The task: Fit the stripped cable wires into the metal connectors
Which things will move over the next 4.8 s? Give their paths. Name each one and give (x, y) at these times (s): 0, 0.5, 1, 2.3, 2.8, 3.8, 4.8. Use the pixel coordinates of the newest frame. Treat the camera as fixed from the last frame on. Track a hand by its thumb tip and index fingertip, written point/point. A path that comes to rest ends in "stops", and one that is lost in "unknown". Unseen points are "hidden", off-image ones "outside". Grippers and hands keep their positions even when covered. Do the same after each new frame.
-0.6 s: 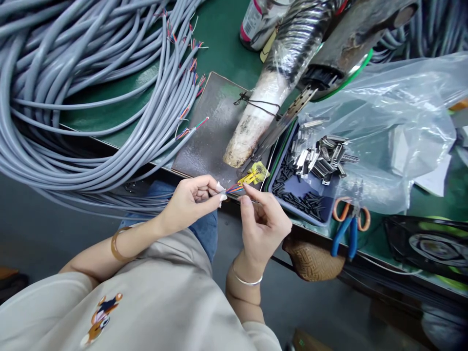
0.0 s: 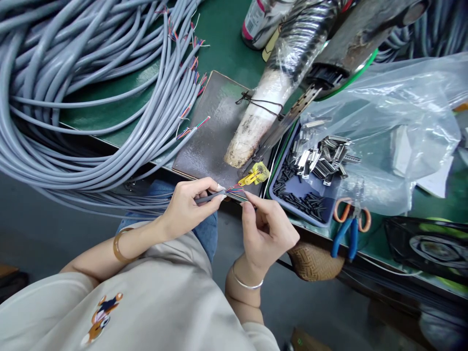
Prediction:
grey cable with stripped coloured wires: (211, 197) (212, 199) (211, 198) (213, 202) (219, 201) (213, 195) (165, 177)
left hand: (223, 196)/(222, 199) (222, 198)/(223, 201) (220, 197)/(219, 199) (223, 202)/(222, 206) (234, 204)/(234, 199) (234, 200)/(217, 198) (176, 173)/(164, 165)
right hand: (244, 203)/(242, 194) (243, 199)/(241, 186) (238, 199)/(234, 195) (235, 196)/(234, 199) (237, 201)/(236, 207) (263, 221)/(262, 212) unknown

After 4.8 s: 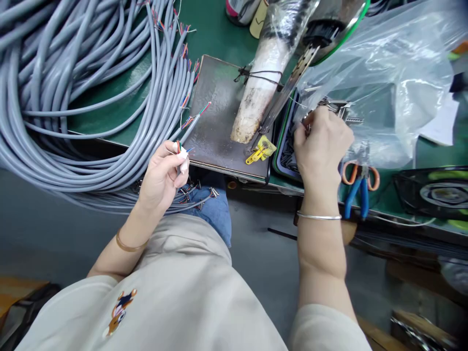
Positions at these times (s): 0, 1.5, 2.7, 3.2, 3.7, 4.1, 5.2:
grey cable with stripped coloured wires: (179, 164) (233, 165) (234, 176) (230, 166) (234, 162) (233, 162) (230, 161)
metal D-sub connector: hidden (258, 161) (265, 159) (285, 157) (258, 159) (260, 157) (254, 157)
left hand: (189, 157)/(177, 153) (252, 169)/(236, 167) (256, 178)/(250, 177) (257, 169)/(237, 170) (261, 160)/(240, 163) (262, 155)/(240, 160) (252, 160)/(239, 162)

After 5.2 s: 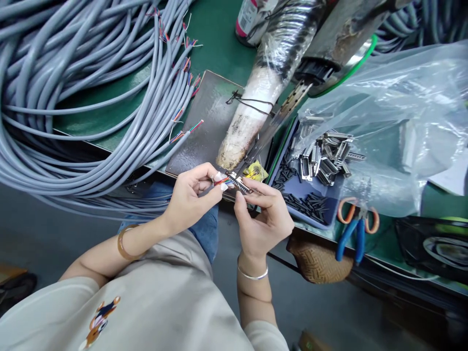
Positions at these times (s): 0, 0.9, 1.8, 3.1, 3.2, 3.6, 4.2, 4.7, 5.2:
left hand: (233, 188)/(219, 187) (231, 191)/(220, 191) (238, 186)/(224, 185) (242, 184)/(223, 187) (243, 183)/(223, 187) (248, 182)/(222, 185) (243, 190)/(223, 189) (233, 186)/(220, 188) (236, 192)/(221, 190)
right hand: (236, 193)/(241, 200) (287, 216)/(308, 211) (239, 193)/(243, 199) (238, 193)/(241, 200) (238, 192)/(241, 199) (237, 188)/(242, 193) (238, 191)/(244, 200) (235, 188)/(239, 194) (253, 201)/(253, 200)

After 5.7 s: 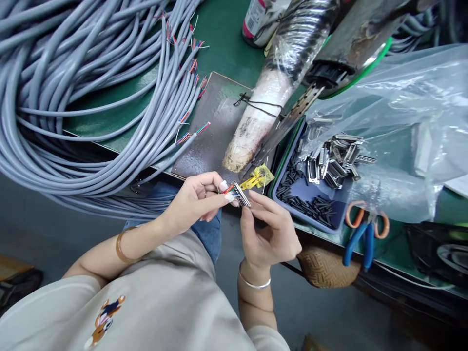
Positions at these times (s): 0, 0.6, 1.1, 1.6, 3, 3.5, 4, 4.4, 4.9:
grey cable with stripped coloured wires: (216, 195) (211, 192) (211, 198) (208, 201) (218, 187) stops
metal D-sub connector: (241, 195) (235, 197) (232, 200) (227, 202) (247, 186) (249, 185) (247, 188) (246, 186) (245, 185)
left hand: (243, 198)/(223, 196) (234, 198)/(222, 191) (224, 200)/(214, 198) (222, 204)/(209, 200) (251, 183)/(228, 189) (256, 182)/(228, 188) (246, 189)/(230, 188) (237, 185)/(227, 190) (239, 182)/(225, 189)
right hand: (242, 206)/(248, 212) (234, 205)/(238, 211) (231, 211)/(235, 217) (228, 214)/(233, 217) (244, 196)/(247, 205) (246, 196)/(248, 206) (243, 197)/(247, 209) (240, 194)/(244, 204) (239, 193)/(245, 202)

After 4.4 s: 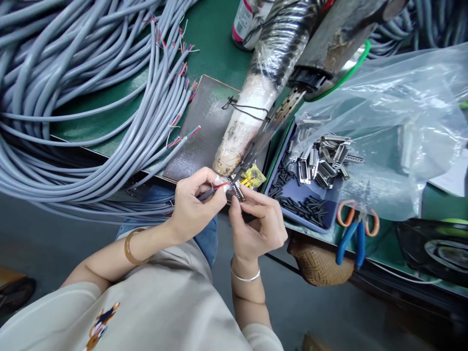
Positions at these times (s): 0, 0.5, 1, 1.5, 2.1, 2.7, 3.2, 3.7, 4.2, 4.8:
grey cable with stripped coloured wires: (207, 193) (207, 192) (206, 192) (207, 192) (206, 197) (201, 208) (196, 206) (190, 211) (197, 200) (191, 214)
metal D-sub connector: (236, 189) (235, 187) (235, 187) (235, 188) (235, 192) (228, 205) (222, 210) (213, 211) (222, 197) (215, 203)
left hand: (228, 188)/(217, 193) (229, 184)/(216, 192) (228, 184)/(217, 193) (229, 185)/(218, 193) (231, 194)/(219, 189) (223, 216)/(212, 208) (203, 207)/(200, 203) (193, 209)/(194, 206) (219, 205)/(204, 199) (192, 209)/(193, 207)
right hand: (231, 196)/(235, 207) (231, 195)/(235, 205) (231, 195)/(235, 205) (231, 196)/(234, 207) (234, 203)/(238, 210) (261, 212)/(263, 216) (258, 230)/(268, 234) (212, 226)/(213, 233) (227, 209)/(231, 215) (219, 214)/(222, 222)

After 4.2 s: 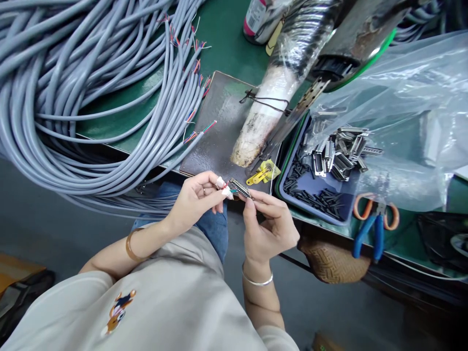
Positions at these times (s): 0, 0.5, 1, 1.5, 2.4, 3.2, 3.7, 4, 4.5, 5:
grey cable with stripped coloured wires: (216, 192) (211, 205) (210, 203) (213, 201) (226, 186) (227, 184) (225, 186) (224, 186) (224, 185) (228, 196)
metal D-sub connector: (240, 189) (233, 194) (235, 196) (237, 197) (252, 179) (252, 176) (249, 177) (249, 177) (250, 178) (249, 187)
left hand: (238, 196)/(222, 191) (212, 200)/(213, 198) (225, 205)/(216, 202) (236, 210)/(219, 205) (244, 178)/(238, 183) (245, 177)/(238, 183) (245, 180)/(238, 184) (242, 179)/(236, 184) (241, 178)/(236, 183) (245, 200)/(242, 193)
right hand: (245, 201)/(249, 206) (237, 206)/(241, 212) (238, 208)/(243, 215) (241, 208)/(245, 214) (250, 189)/(255, 197) (249, 187)/(255, 195) (250, 187)/(255, 193) (250, 187)/(254, 193) (248, 185)/(254, 189) (260, 192)/(265, 198)

